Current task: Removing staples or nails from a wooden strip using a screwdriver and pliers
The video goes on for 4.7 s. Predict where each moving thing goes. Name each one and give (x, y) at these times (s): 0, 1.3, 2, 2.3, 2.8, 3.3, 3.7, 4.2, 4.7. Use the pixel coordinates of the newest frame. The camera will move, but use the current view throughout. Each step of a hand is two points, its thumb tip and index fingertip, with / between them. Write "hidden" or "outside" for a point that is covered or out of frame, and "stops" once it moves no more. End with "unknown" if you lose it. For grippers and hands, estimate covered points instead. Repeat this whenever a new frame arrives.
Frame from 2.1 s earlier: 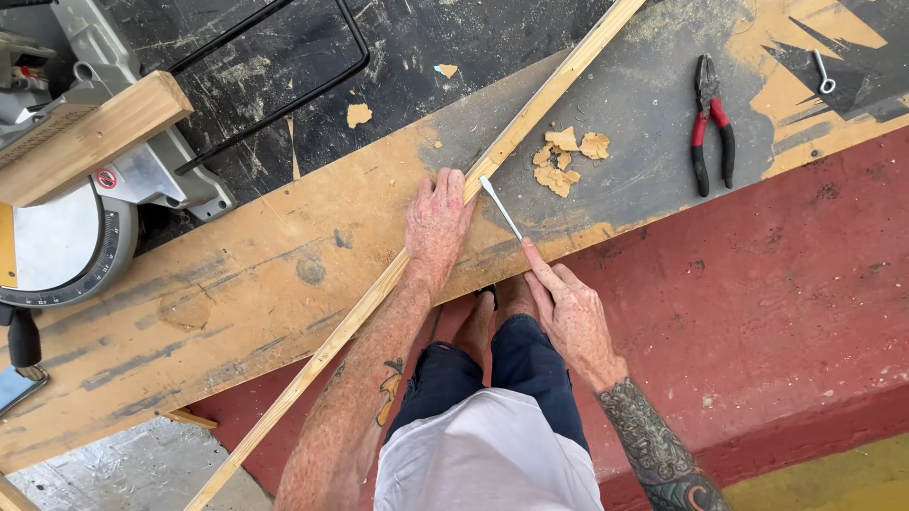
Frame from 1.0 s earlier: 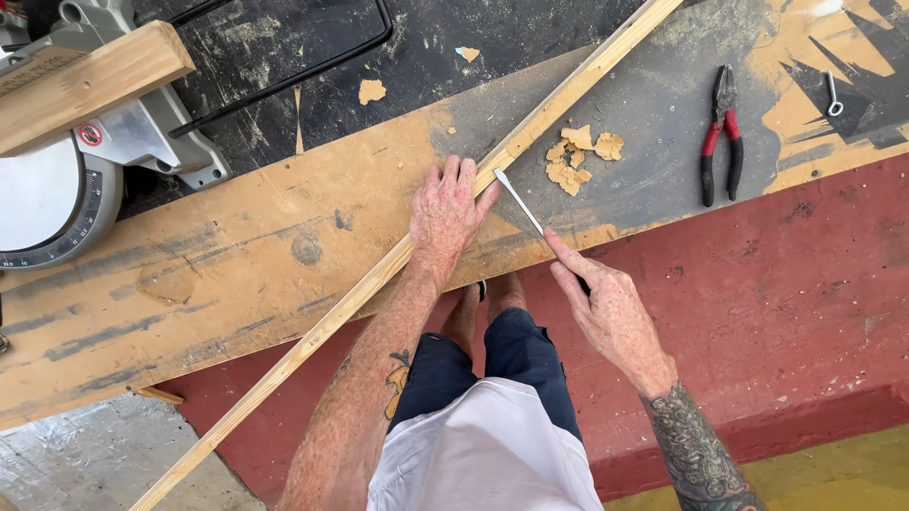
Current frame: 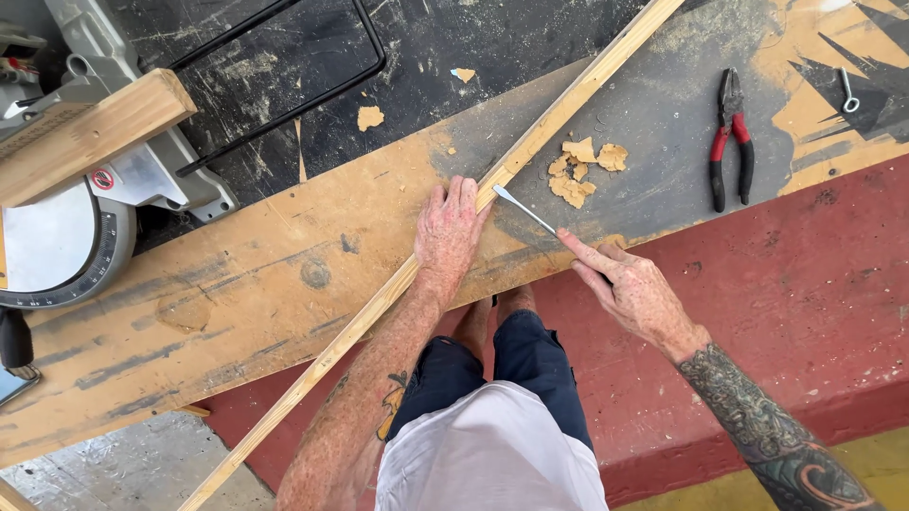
long thin wooden strip: (423, 254) (428, 250) (426, 264) (428, 267) (424, 268) (439, 268) (426, 267) (433, 248) (433, 248)
flathead screwdriver with black and yellow handle: (560, 236) (651, 170) stops
pliers with red and black handles: (731, 135) (731, 135) (589, 191) (548, 217) (539, 189) (651, 262) (656, 213) (652, 233) (694, 230)
left hand: (490, 207)/(469, 200) (490, 201)/(466, 197) (492, 226)/(465, 214) (497, 222)/(471, 208) (502, 220)/(474, 207) (502, 226)/(479, 216) (488, 228)/(460, 218) (605, 194)/(598, 203) (620, 157)/(616, 167)
right hand: (579, 266)/(559, 232) (675, 176)/(708, 150) (606, 206)/(606, 194) (557, 223)/(575, 231) (528, 201)/(556, 220) (660, 279)/(695, 279) (632, 219)/(640, 245) (645, 263)/(619, 247) (685, 261)/(659, 242)

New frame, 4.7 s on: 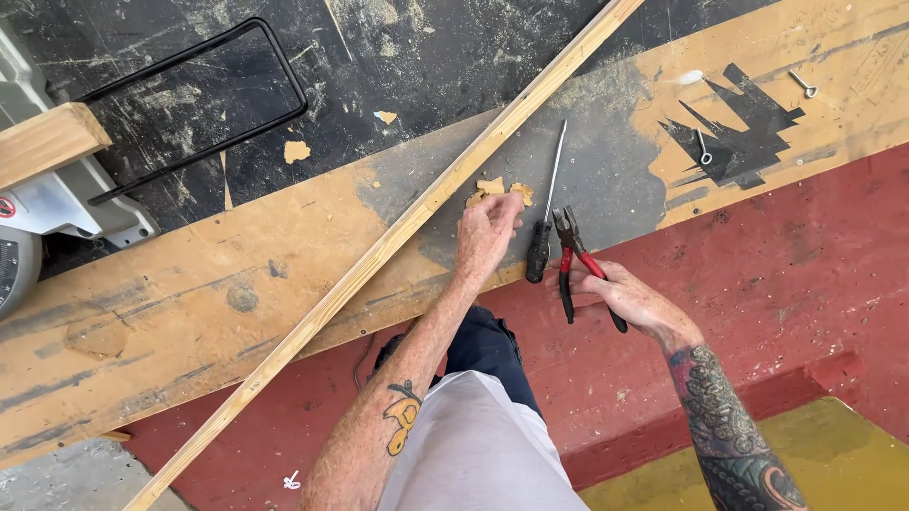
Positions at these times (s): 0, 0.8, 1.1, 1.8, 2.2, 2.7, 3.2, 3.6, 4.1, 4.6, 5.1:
long thin wooden strip: (366, 267) (366, 267) (366, 267) (324, 308) (337, 300) (351, 288) (358, 288) (365, 285) (362, 285) stops
flathead screwdriver with black and yellow handle: (550, 203) (550, 203) (545, 199) (553, 300) (473, 305) (467, 289) (465, 282) (457, 274) (468, 280) (458, 276) (463, 274)
pliers with red and black handles: (578, 263) (616, 167) (607, 177) stops
left hand: (523, 195)/(522, 202) (492, 206)/(493, 204) (437, 249)/(439, 241) (385, 275)/(356, 250) (411, 247)/(378, 224) (430, 232)/(394, 227) (436, 232)/(397, 227) (429, 232)/(401, 232) (420, 239)/(397, 231) (432, 236)/(392, 231) (431, 233)/(394, 236)
right hand: (569, 289)/(553, 270) (591, 182)/(626, 161) (527, 220)/(567, 210) (574, 326)/(562, 311) (493, 334)/(474, 302) (486, 321)/(471, 289) (490, 309)/(479, 282) (477, 298)/(472, 273) (486, 312)/(475, 282) (477, 298)/(470, 275) (496, 310)/(472, 272)

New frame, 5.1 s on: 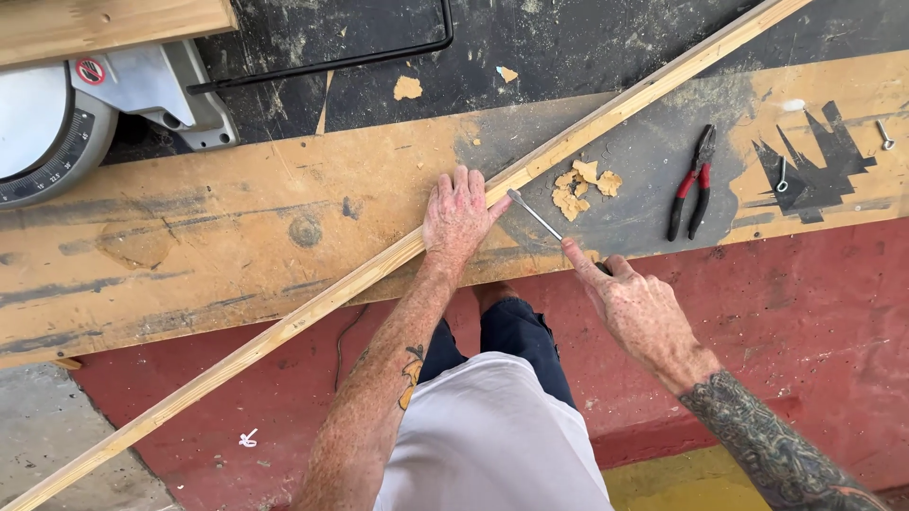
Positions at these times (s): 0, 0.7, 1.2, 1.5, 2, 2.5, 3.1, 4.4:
flathead screwdriver with black and yellow handle: (564, 243) (564, 246) (566, 243) (568, 243) (578, 245) (567, 247) (551, 247) (664, 185)
right hand: (591, 284)/(569, 243) (584, 286)/(567, 251) (584, 283)/(566, 246) (595, 283)/(572, 246) (593, 265)/(578, 241) (582, 272)/(569, 245) (562, 276)/(554, 244) (677, 186)/(722, 177)

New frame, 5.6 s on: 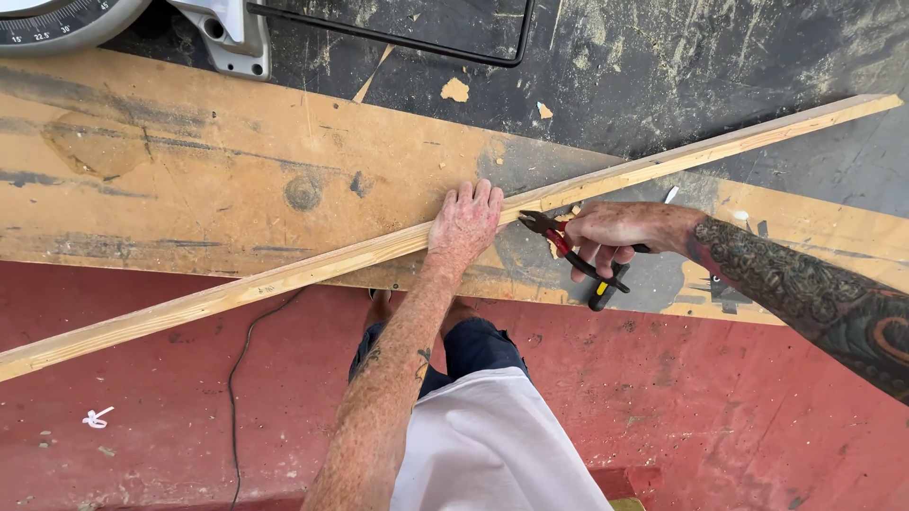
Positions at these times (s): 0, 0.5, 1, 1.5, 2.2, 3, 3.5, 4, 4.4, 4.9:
long thin wooden strip: (429, 236) (434, 236) (421, 232) (444, 227) (497, 201) (495, 203) (453, 208) (447, 212) stops
flathead screwdriver with black and yellow handle: (632, 250) (632, 250) (632, 250) (632, 250) (632, 250) (632, 250) (668, 259) (670, 233) (666, 227) (675, 220)
pliers with red and black handles: (568, 243) (568, 239) (639, 285) (624, 284) (661, 286) (696, 246) stops
left hand: (498, 228)/(488, 208) (502, 228)/(490, 209) (495, 223)/(479, 204) (533, 225)/(511, 200) (602, 230)/(597, 229) (568, 196)/(563, 158) (539, 184)/(545, 163) (524, 200)/(530, 179) (518, 197)/(520, 181) (513, 205)/(521, 182)
right hand: (570, 237)/(575, 256) (558, 248)/(573, 263) (617, 282)/(620, 306) (607, 283)/(586, 289) (648, 290)/(624, 301) (669, 258)/(706, 239) (669, 289)/(669, 265) (677, 263)/(673, 237) (676, 254)/(669, 229) (691, 249)/(683, 219)

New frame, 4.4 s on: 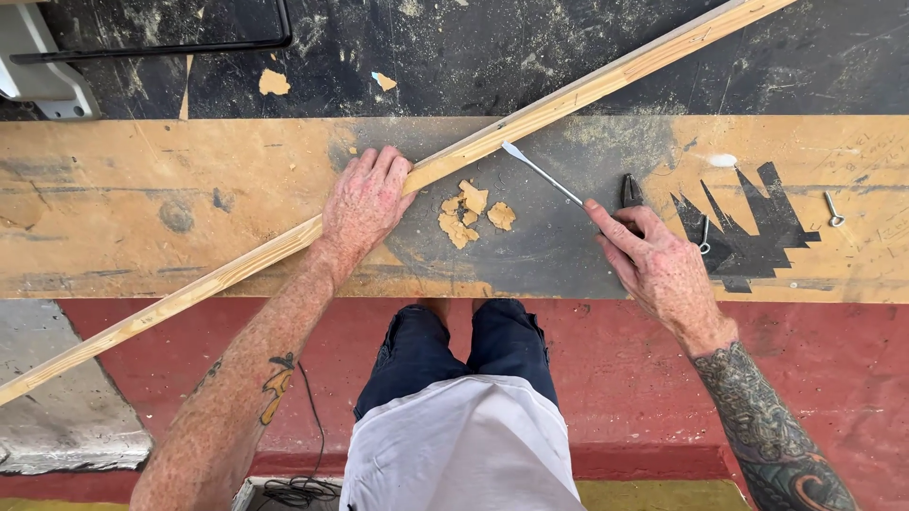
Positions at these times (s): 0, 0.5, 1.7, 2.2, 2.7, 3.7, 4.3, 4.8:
flathead screwdriver with black and yellow handle: (585, 206) (590, 197) (550, 190) (556, 172) (529, 188) (604, 178) (575, 176) (584, 153)
right hand: (604, 239)/(588, 208) (618, 232)/(596, 195) (570, 226)/(548, 194) (585, 214)/(554, 170) (534, 229)/(529, 189) (618, 227)/(601, 180) (578, 218)/(577, 176) (603, 209)/(589, 158)

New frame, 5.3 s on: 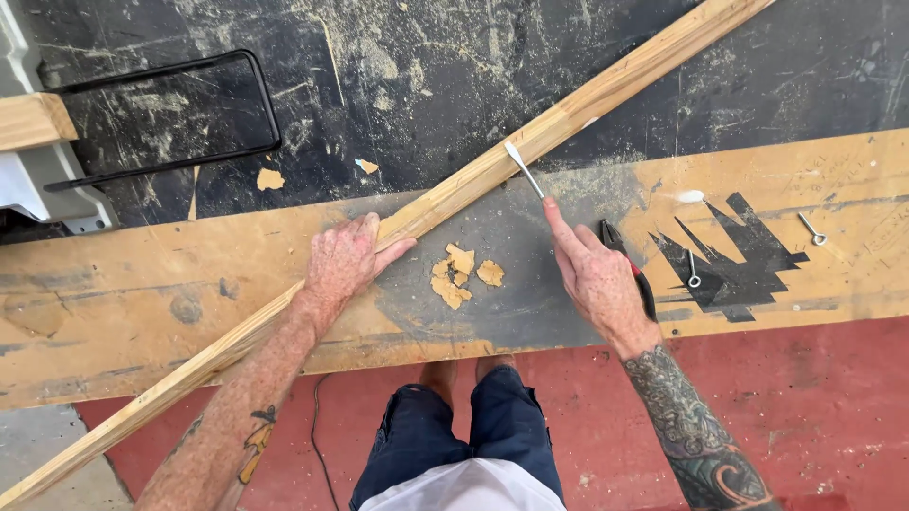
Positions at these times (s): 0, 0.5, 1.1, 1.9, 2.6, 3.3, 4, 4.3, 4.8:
long thin wooden strip: (315, 284) (319, 292) (319, 289) (319, 289) (335, 289) (343, 287) (346, 292) (340, 294) (352, 291)
flathead screwdriver with black and yellow handle: (545, 200) (580, 251) (514, 323) (568, 285) (547, 289) stops
pliers with red and black handles: (623, 265) (623, 265) (623, 265) (623, 265) (604, 270) (511, 229) (520, 228) (514, 234) (530, 240)
left hand: (411, 246)/(370, 239) (411, 251)/(374, 246) (422, 265)/(405, 245) (432, 287)/(439, 283) (421, 252)/(397, 232) (428, 251)/(402, 226) (425, 254)/(398, 233) (421, 259)/(395, 238) (437, 251)/(403, 231)
right hand: (560, 247)/(543, 203) (589, 294)/(579, 249) (531, 359)/(514, 324) (565, 330)/(570, 285) (592, 304)/(600, 281) (513, 243)/(533, 261) (502, 241)/(549, 233) (501, 236)/(552, 263) (515, 248)/(547, 282)

